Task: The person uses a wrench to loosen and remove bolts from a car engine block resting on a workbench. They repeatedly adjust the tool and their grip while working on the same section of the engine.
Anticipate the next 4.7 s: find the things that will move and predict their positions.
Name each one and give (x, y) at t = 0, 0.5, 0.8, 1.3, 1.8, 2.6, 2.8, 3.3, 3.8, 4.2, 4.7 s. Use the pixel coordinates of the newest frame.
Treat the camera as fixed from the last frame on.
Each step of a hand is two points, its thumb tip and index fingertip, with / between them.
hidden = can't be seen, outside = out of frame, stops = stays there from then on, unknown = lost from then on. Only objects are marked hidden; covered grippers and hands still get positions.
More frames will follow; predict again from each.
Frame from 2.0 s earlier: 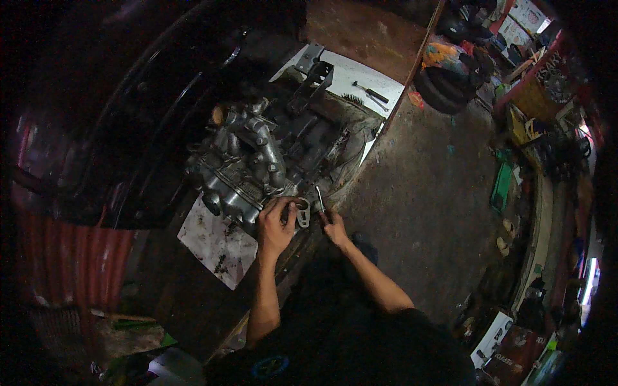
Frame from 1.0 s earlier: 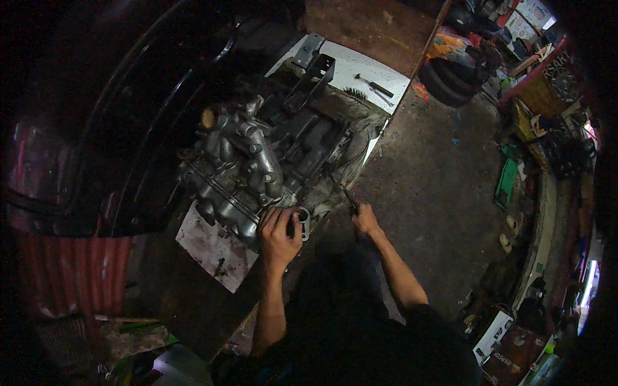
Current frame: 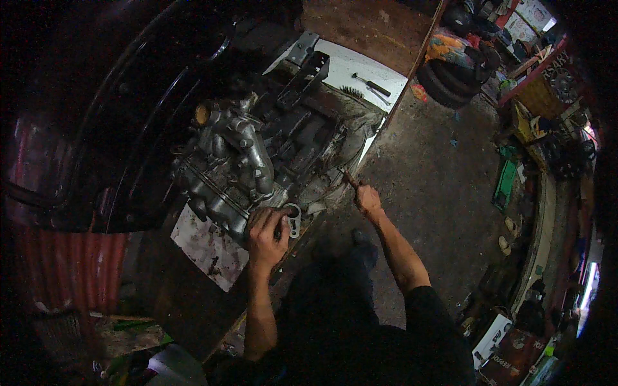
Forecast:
long silver wrench: (352, 182) (339, 196) (308, 203) (337, 232) (325, 214) (306, 223) (315, 212) (319, 200) (316, 193) stops
right hand: (357, 193)/(359, 190) (327, 205)/(332, 198) (305, 213)/(308, 201) (335, 239)/(337, 230) (328, 218)/(329, 206) (302, 221)/(305, 214) (313, 214)/(316, 208) (319, 197)/(320, 193) (317, 190)/(318, 187) (316, 190)/(320, 184) (313, 193)/(316, 186)

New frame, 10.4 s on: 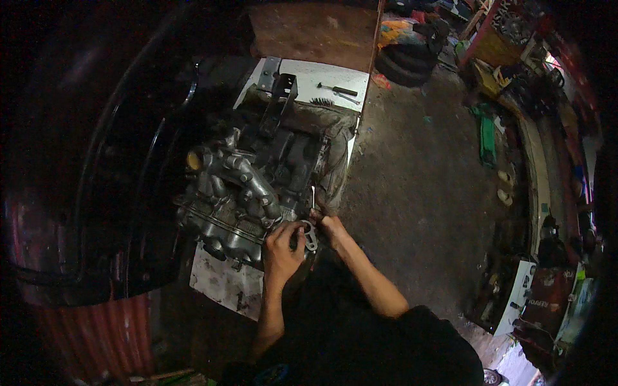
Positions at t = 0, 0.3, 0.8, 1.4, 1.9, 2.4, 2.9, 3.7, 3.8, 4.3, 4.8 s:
long silver wrench: (314, 207) (318, 202) (324, 196) (323, 171) (323, 170) (337, 163) (324, 162) (317, 223) (316, 226) (323, 224) (352, 224)
left hand: (301, 230)/(301, 225) (302, 227)/(302, 224) (302, 225)/(301, 220) (310, 233)/(307, 233) (363, 265)/(357, 264) (393, 256)/(386, 256) (406, 202)/(401, 205) (410, 201)/(405, 203) (410, 203)/(405, 206) (402, 213)/(397, 215) (416, 225)/(411, 230)
right hand: (312, 211)/(314, 201) (315, 208)/(317, 197) (328, 198)/(321, 185) (336, 163)/(332, 162) (333, 162)/(328, 165) (323, 156)/(325, 166) (318, 159)/(315, 164) (306, 217)/(305, 223) (306, 222)/(305, 228) (308, 223)/(312, 237) (356, 223)/(356, 226)

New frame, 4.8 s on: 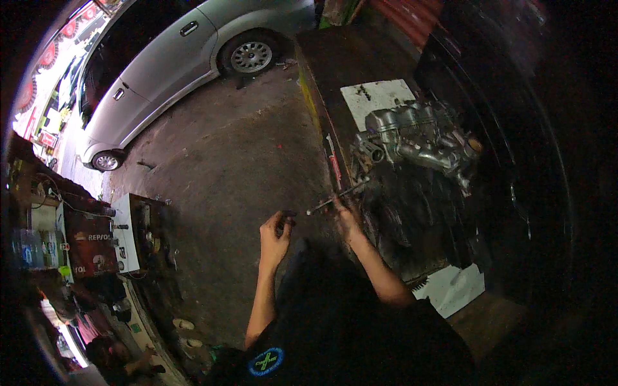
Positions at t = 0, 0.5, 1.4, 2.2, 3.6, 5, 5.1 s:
long silver wrench: (336, 197) (250, 208) (149, 189) (162, 160) (182, 164) (238, 112) (248, 105)
left hand: (289, 220)/(290, 215) (233, 209)/(234, 206) (144, 187)/(144, 187) (163, 159)/(166, 157) (182, 159)/(185, 158) (246, 114)/(249, 115) (255, 108)/(258, 109)
right hand: (335, 199)/(330, 199) (263, 216)/(265, 211) (206, 151)/(208, 153) (208, 165)/(209, 164) (204, 150)/(208, 147) (244, 119)/(250, 117) (253, 113)/(260, 111)

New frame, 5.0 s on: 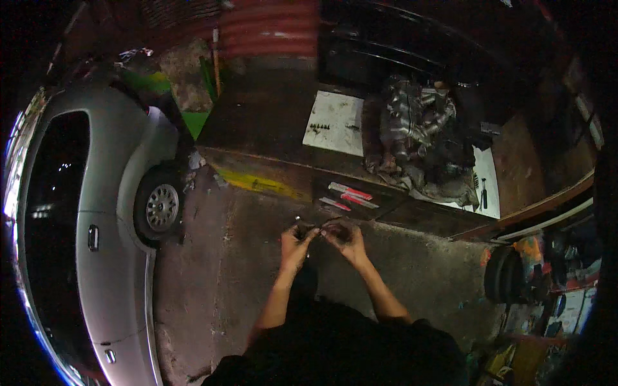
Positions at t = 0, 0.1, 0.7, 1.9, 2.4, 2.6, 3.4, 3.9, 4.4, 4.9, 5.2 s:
long silver wrench: (303, 237) (301, 223) (299, 154) (298, 138) (343, 165) (362, 194) (430, 203) (434, 185) (433, 183) (435, 181) (429, 180)
left hand: (316, 229)/(314, 227) (314, 216)/(313, 215) (306, 150)/(304, 151) (298, 128)/(301, 131) (336, 150)/(339, 157) (352, 166)/(351, 167) (423, 191)/(420, 187) (422, 173)/(419, 174) (417, 171)/(411, 174) (427, 169)/(422, 167) (427, 168)/(422, 166)
right hand: (326, 234)/(327, 226) (324, 221)/(326, 213) (324, 167)/(325, 158) (331, 176)/(332, 168) (349, 182)/(351, 185) (370, 214)/(370, 217) (436, 214)/(436, 212) (445, 191)/(444, 190) (446, 194)/(444, 186) (439, 194)/(438, 189) (428, 191)/(428, 185)

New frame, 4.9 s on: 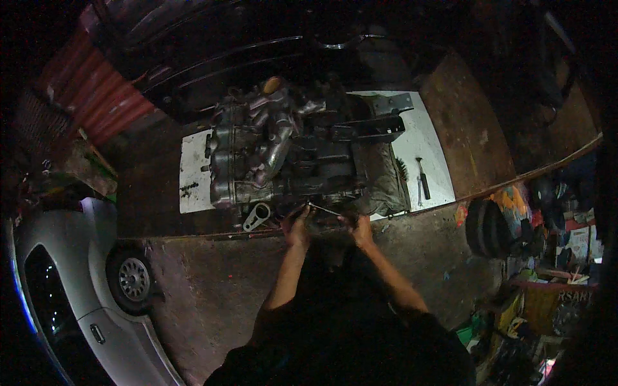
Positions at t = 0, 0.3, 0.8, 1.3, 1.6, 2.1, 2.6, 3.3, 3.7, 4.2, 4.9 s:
long silver wrench: (331, 212) (322, 214) (317, 218) (334, 205) (328, 217) (318, 219) (321, 217) (318, 219) (310, 220) (316, 217) (333, 212)
right hand: (346, 221)/(343, 215) (328, 222)/(328, 214) (323, 227)/(327, 218) (353, 218)/(351, 211) (347, 237)/(343, 222) (323, 224)/(323, 220) (325, 219)/(327, 214) (317, 227)/(318, 220) (305, 228)/(306, 220) (317, 231)/(320, 218) (357, 227)/(354, 211)

